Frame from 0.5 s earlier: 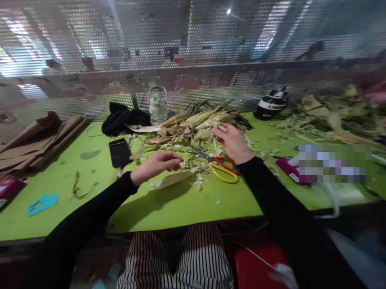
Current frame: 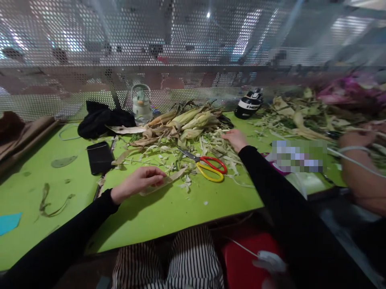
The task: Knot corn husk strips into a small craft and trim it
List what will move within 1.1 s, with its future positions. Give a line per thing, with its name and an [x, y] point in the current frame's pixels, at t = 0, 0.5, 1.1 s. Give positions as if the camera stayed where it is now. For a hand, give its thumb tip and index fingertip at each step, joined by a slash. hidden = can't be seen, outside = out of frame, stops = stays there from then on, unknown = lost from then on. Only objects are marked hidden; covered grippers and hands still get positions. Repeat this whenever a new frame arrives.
left hand: [165, 177]/[165, 178] [160, 171]/[163, 172] [154, 165]/[157, 167]

